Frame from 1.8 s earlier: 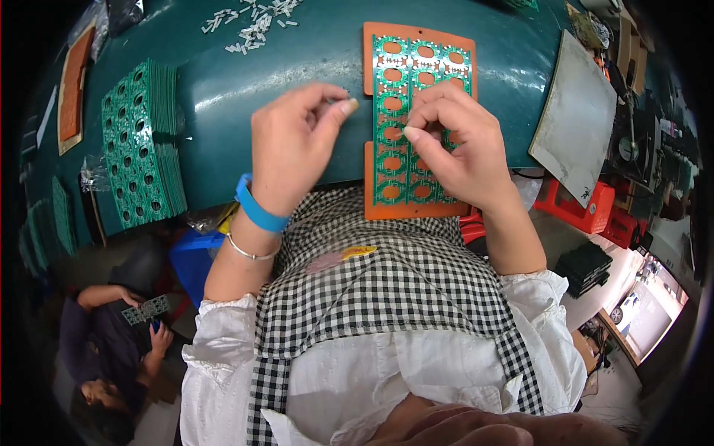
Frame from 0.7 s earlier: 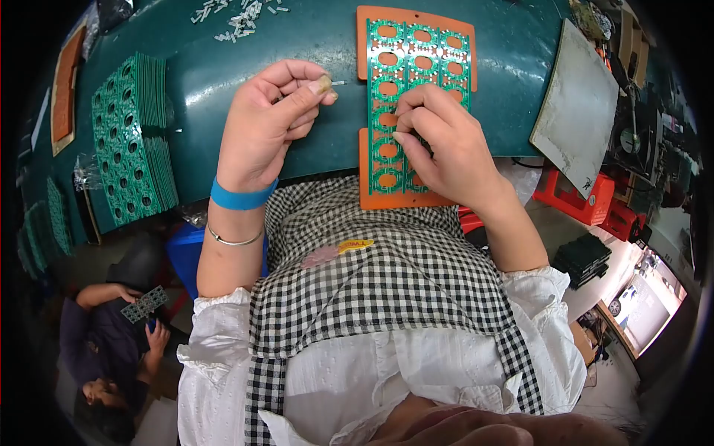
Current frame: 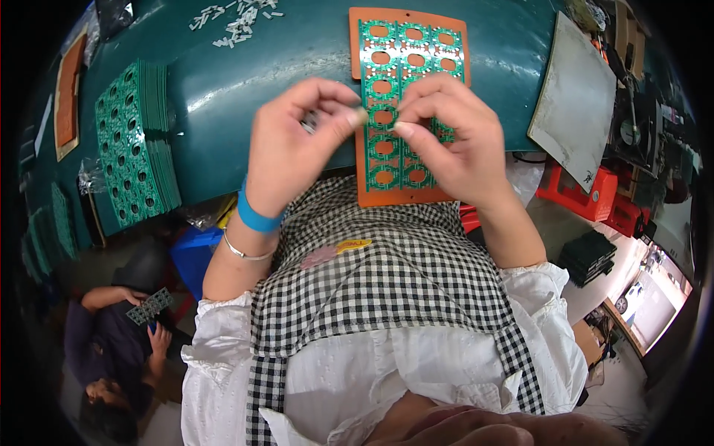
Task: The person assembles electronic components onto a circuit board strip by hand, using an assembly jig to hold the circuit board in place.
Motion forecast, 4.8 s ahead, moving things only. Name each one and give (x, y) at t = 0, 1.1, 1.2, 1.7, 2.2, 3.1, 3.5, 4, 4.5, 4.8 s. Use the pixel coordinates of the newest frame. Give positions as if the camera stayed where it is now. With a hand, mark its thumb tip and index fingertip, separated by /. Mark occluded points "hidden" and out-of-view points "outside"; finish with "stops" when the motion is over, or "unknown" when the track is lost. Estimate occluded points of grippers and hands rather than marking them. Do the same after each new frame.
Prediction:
handful of small grey electronic components: (311, 120) (282, 109) (287, 114) (335, 126) (278, 79) (322, 122) (326, 116) (335, 117) (316, 129) (318, 126)
left hand: (356, 109)/(348, 100) (298, 64)/(310, 68) (308, 70)/(320, 68) (380, 125)/(376, 112) (277, 51)/(296, 42) (335, 77)/(354, 78) (367, 95)/(382, 97) (371, 103)/(388, 104) (325, 93)/(346, 86) (323, 88)/(341, 84)
right hand: (399, 136)/(409, 123) (395, 165)/(401, 161) (394, 166)/(400, 162) (403, 131)/(402, 119) (432, 37)/(435, 37) (422, 31)/(427, 27) (396, 86)/(398, 70) (442, 72)/(449, 70) (446, 66)/(453, 63) (441, 59)/(447, 55)

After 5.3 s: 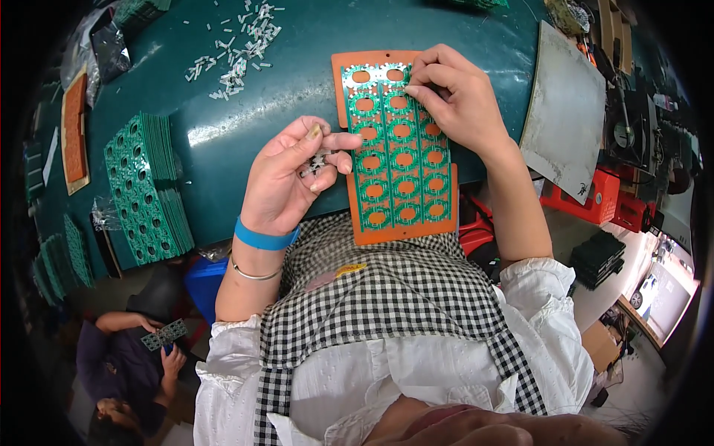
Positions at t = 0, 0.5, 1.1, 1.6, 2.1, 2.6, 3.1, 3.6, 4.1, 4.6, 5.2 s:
handful of small grey electronic components: (316, 164) (313, 167) (339, 152) (286, 143) (286, 147) (297, 162) (319, 169) (332, 154) (327, 168) (337, 171) (323, 172)
left hand: (314, 128)/(331, 129) (325, 139)/(337, 131) (361, 138)/(370, 133) (288, 119)/(297, 101) (275, 114)/(297, 104) (297, 120)/(316, 108) (326, 136)/(348, 130) (344, 149)/(359, 132) (358, 158)/(367, 140) (355, 150)/(370, 150) (334, 140)/(350, 133)
right hand: (418, 87)/(420, 81) (407, 85)/(408, 78) (382, 142)/(388, 135) (422, 127)/(425, 124) (419, 117)/(423, 113) (421, 115)/(424, 110) (410, 111)/(413, 103) (408, 121)/(407, 109) (376, 155)/(378, 149) (415, 139)/(419, 134) (421, 138)/(425, 134)

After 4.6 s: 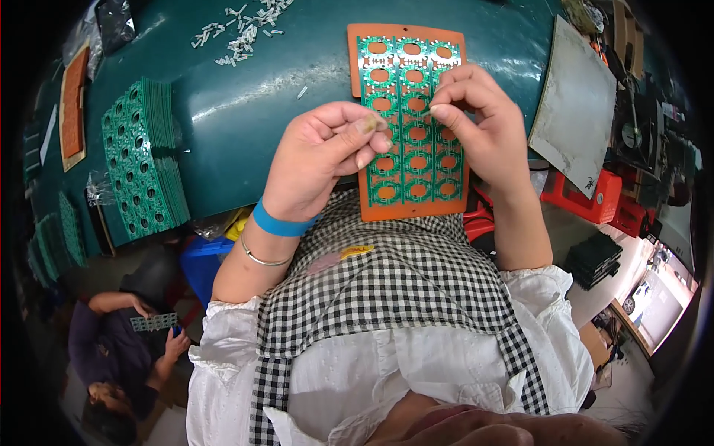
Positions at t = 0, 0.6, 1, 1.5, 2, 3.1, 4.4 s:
handful of small grey electronic components: (348, 143) (332, 143) (339, 142) (344, 148) (314, 133) (330, 141) (343, 156)
left hand: (369, 121)/(385, 123) (347, 110)/(364, 105) (357, 118)/(375, 104) (383, 139)/(394, 107) (328, 104)/(346, 84) (336, 100)/(361, 89) (360, 118)/(388, 113)
right hand: (432, 116)/(437, 111) (436, 117)/(441, 113) (431, 118)/(437, 111) (421, 133)/(422, 116) (438, 147)/(446, 145) (426, 151)/(432, 146) (434, 178)/(445, 175)

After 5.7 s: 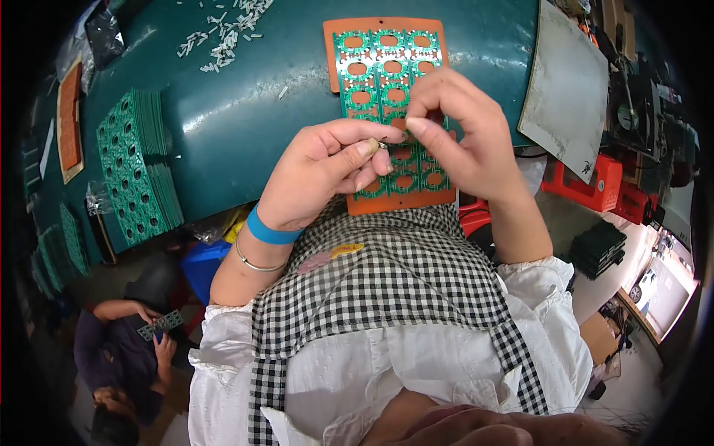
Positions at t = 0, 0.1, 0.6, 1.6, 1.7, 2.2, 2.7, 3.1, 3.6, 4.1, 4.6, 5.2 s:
handful of small grey electronic components: (359, 163) (365, 164) (365, 152) (391, 150) (382, 142) (357, 152) (348, 143) (342, 132) (341, 133) (269, 106) (279, 120) (339, 139)
single small grey electronic component: (282, 93) (282, 93) (282, 93) (282, 93) (282, 93) (282, 93) (282, 93) (282, 93) (282, 93) (295, 99) (302, 83) (380, 94)
left hand: (372, 145)/(401, 133) (376, 144)/(405, 137) (387, 121)/(413, 124) (417, 121)/(436, 132) (420, 131)/(435, 134) (382, 119)/(399, 118) (372, 110)/(382, 117) (375, 109)/(383, 113) (384, 121)/(384, 115) (291, 104)/(281, 103) (291, 87)/(303, 85) (361, 96)/(374, 93)
right hand: (409, 130)/(418, 123) (407, 136)/(417, 128) (422, 124)/(427, 116) (433, 112)/(441, 115) (431, 110)/(438, 116) (441, 33)/(444, 33) (441, 32)/(447, 27) (437, 38)/(442, 31) (418, 98)/(425, 91) (448, 57)/(452, 55) (437, 56)/(440, 51) (396, 111)/(404, 97)

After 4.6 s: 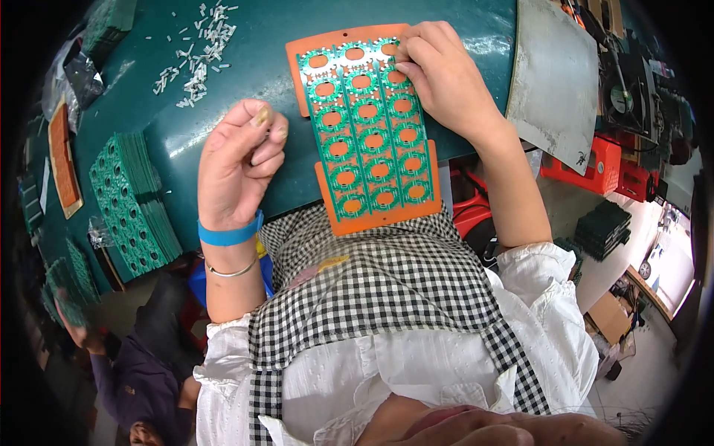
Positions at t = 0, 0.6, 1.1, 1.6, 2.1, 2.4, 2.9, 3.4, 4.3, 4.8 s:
handful of small grey electronic components: (254, 151) (312, 163) (271, 145) (290, 158) (311, 159) (319, 153) (315, 150) (319, 152) (329, 157) (327, 156)
single small grey electronic component: (269, 115) (341, 118) hidden hidden hidden hidden hidden hidden hidden hidden
left hand: (262, 117)/(273, 113) (327, 119)/(341, 113) (262, 110)/(280, 87) (295, 123)/(316, 109) (334, 135)/(342, 134) (353, 142)/(356, 144) (348, 137)/(352, 140) (348, 141)/(353, 146) (362, 149)/(368, 144) (355, 145)/(364, 144)
right hand: (405, 62)/(407, 56) (364, 128)/(368, 115) (420, 91)/(424, 85) (418, 91)/(421, 83) (411, 100)/(411, 89) (376, 141)/(372, 123) (424, 110)/(425, 104) (424, 115)/(424, 109) (416, 124)/(415, 116) (422, 115)/(425, 109)

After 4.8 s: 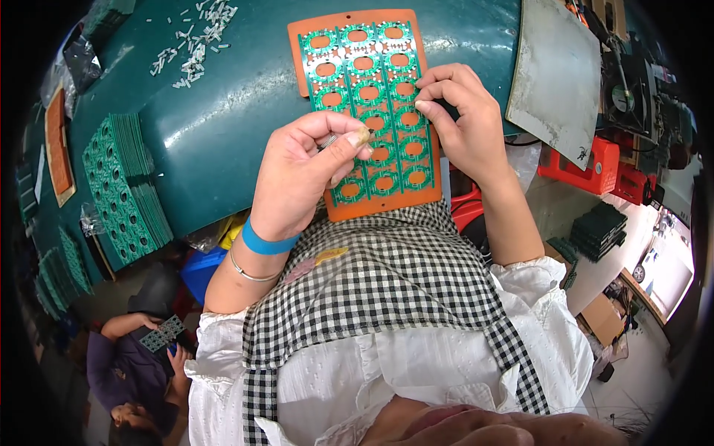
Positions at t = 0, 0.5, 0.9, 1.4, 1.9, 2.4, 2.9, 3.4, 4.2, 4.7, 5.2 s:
handful of small grey electronic components: (327, 142) (328, 142) (328, 144) (344, 151) (262, 137) (283, 143) (333, 170) (255, 127) (268, 141) (277, 150) (282, 149)
left hand: (358, 131)/(366, 130) (358, 131)/(367, 132) (361, 133)/(370, 131) (377, 145)/(385, 141) (256, 98)/(277, 76) (283, 103)/(301, 91) (359, 135)/(373, 136) (247, 100)/(263, 70) (263, 98)/(290, 73) (274, 101)/(297, 88) (281, 104)/(307, 89)
right hand: (426, 103)/(430, 97) (422, 101)/(425, 96) (419, 105)/(421, 98) (399, 147)/(401, 133) (433, 134)/(436, 131) (423, 138)/(428, 134) (395, 144)/(396, 134) (436, 153)/(444, 150) (432, 163)/(440, 159) (431, 161)/(438, 157) (427, 155)/(431, 150)

